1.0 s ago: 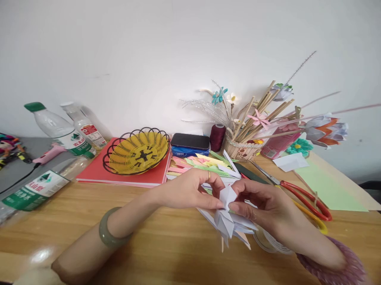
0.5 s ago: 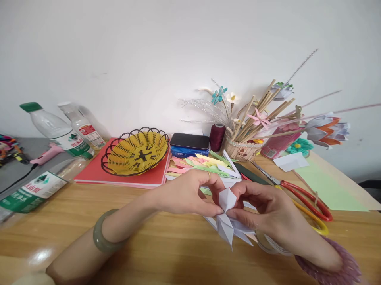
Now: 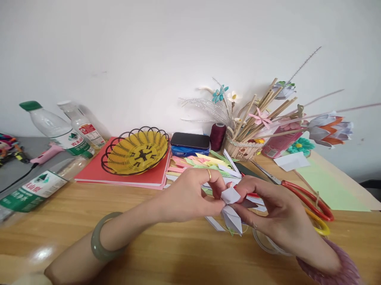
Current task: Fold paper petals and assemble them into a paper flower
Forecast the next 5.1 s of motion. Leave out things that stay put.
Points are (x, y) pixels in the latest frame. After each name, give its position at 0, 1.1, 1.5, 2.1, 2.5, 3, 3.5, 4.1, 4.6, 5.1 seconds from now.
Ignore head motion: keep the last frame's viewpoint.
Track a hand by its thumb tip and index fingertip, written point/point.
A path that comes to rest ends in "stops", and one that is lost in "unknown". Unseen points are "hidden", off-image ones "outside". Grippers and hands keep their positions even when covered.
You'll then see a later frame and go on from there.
white and red folded paper flower: (232, 206) (232, 204) (230, 195) (227, 177) (223, 176) (228, 171) (229, 174) (229, 181) (233, 184) (231, 185)
left hand: (225, 206)/(224, 201) (219, 196)/(221, 199) (226, 183)/(230, 172) (217, 173)/(220, 175) (212, 164)/(209, 167) (224, 177)/(228, 158) (221, 173)/(223, 172) (224, 188)/(224, 189) (228, 196)/(235, 199) (226, 194)/(230, 204)
right hand: (231, 205)/(233, 206) (235, 199)/(236, 204) (241, 195)/(236, 201) (229, 189)/(236, 198) (233, 184)/(237, 194) (232, 183)/(237, 191) (237, 188)/(242, 196) (233, 187)/(232, 182) (234, 189)/(230, 191) (233, 190)/(231, 194)

